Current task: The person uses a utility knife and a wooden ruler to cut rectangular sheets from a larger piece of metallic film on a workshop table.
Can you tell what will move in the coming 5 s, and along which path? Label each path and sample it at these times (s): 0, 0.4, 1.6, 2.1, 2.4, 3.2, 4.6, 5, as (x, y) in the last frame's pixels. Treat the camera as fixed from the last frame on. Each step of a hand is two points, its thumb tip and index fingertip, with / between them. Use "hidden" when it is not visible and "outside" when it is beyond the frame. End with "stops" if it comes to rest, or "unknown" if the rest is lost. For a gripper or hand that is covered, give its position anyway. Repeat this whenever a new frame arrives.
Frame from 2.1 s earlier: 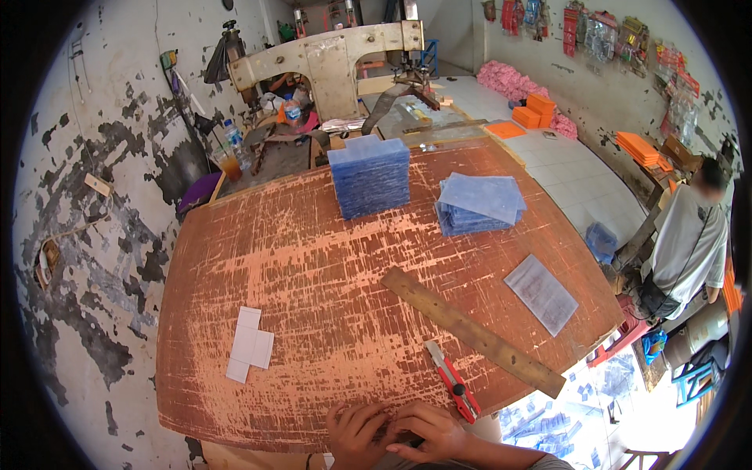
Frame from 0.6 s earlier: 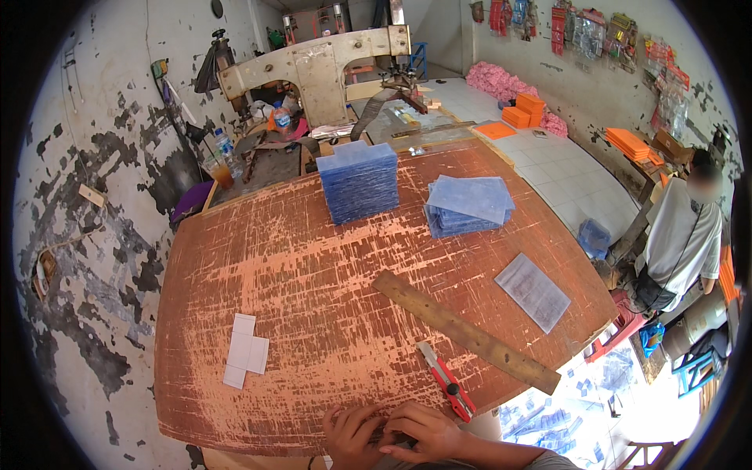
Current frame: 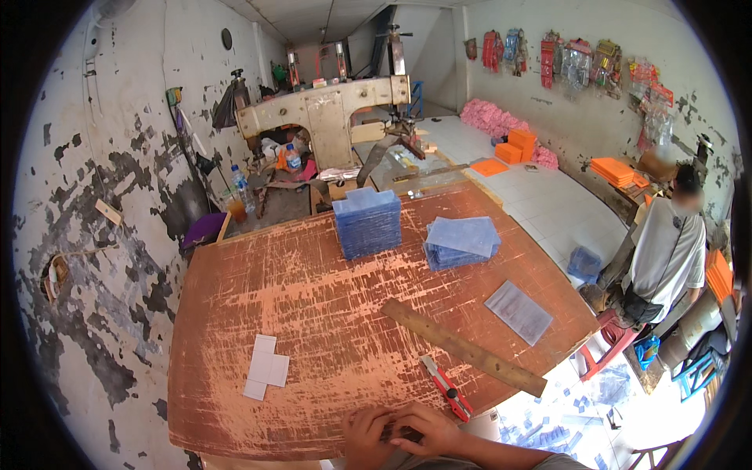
left hand: (402, 429)/(392, 416) (405, 428)/(394, 414) (391, 429)/(382, 416) (390, 426)/(382, 415) (390, 428)/(382, 417) (395, 429)/(394, 416) (409, 424)/(407, 410) (407, 424)/(406, 411)
right hand: (393, 442)/(395, 427) (395, 438)/(400, 422) (386, 440)/(391, 426) (392, 434)/(396, 424) (395, 431)/(397, 424) (409, 425)/(409, 421) (415, 413)/(413, 406) (411, 416)/(406, 409)

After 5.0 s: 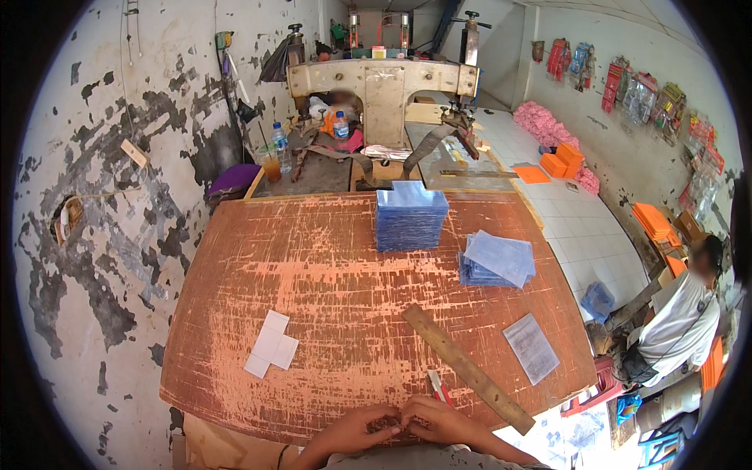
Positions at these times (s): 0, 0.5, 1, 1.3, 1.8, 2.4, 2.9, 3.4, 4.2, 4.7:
left hand: (399, 433)/(400, 418) (398, 432)/(399, 419) (313, 352)/(314, 327) (248, 192)/(250, 189) (240, 218)/(246, 222) (289, 156)/(330, 134) (410, 174)/(412, 162) (366, 223)/(349, 200) (284, 412)/(266, 389) (277, 414)/(267, 391)
right hand: (405, 426)/(403, 420) (408, 428)/(403, 422) (461, 380)/(464, 363) (477, 207)/(485, 183) (485, 191)/(506, 174) (424, 143)/(408, 130) (422, 167)/(392, 160) (537, 224)/(471, 164) (529, 364)/(543, 342) (527, 367)/(551, 335)

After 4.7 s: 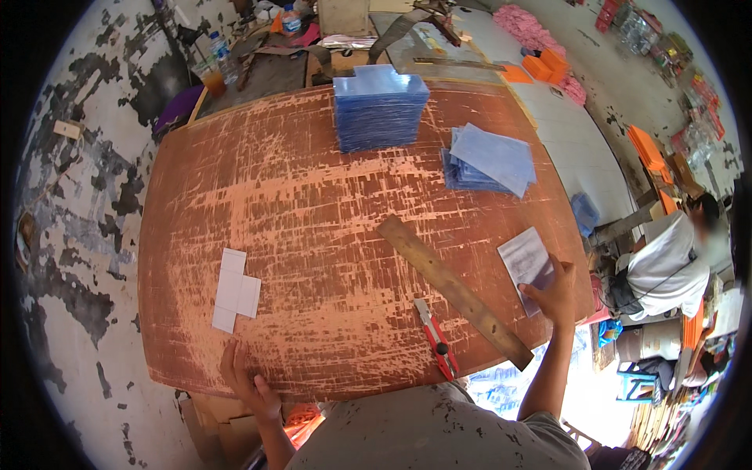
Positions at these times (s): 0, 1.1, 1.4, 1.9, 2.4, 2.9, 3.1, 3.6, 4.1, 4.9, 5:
shiny rectangular film sheet: (530, 269) (368, 329) (377, 313) (373, 306) (372, 303) (373, 302) (371, 300) (346, 299) (346, 300) (344, 316) (345, 316)
left hand: (256, 373)/(242, 345) (319, 347)/(325, 332) (328, 340)/(332, 324) (333, 338)/(336, 324) (330, 337)/(332, 319) (333, 339)/(332, 318) (335, 338)/(329, 315) (324, 343)/(306, 322) (333, 341)/(312, 300) (347, 358)/(308, 310) (347, 359)/(308, 310)
right hand: (524, 289)/(550, 254) (403, 295)/(393, 264) (432, 318)/(426, 284) (431, 311)/(430, 274) (428, 308)/(428, 268) (427, 305)/(428, 268) (424, 303)/(424, 272) (407, 303)/(407, 273) (473, 312)/(480, 283) stops

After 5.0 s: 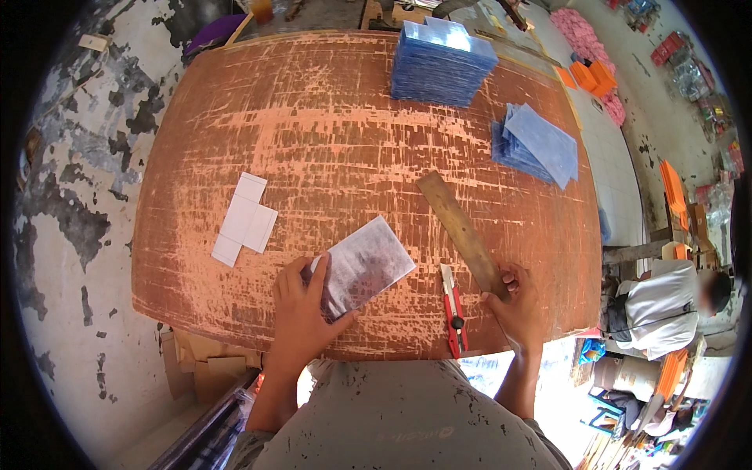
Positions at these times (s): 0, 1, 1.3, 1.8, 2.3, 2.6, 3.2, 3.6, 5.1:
long brown ruler: (479, 261) (391, 259) (369, 277) (373, 263) (367, 255) (359, 252) (361, 243) (358, 244) (363, 237)
red utility knife: (454, 311) (454, 311) (454, 311) (453, 315) (449, 305) (433, 308) stops
left hand: (352, 316)/(322, 255) (379, 306)/(361, 261) (364, 290)/(347, 260) (363, 290)/(340, 263) (369, 298)/(348, 249) (375, 298)/(347, 252) (378, 294)/(344, 247) unknown
right hand: (487, 298)/(504, 266) (423, 281)/(417, 253) (396, 300)/(393, 268) (447, 321)/(463, 289) (435, 320)/(446, 299) (414, 329)/(431, 298) stops

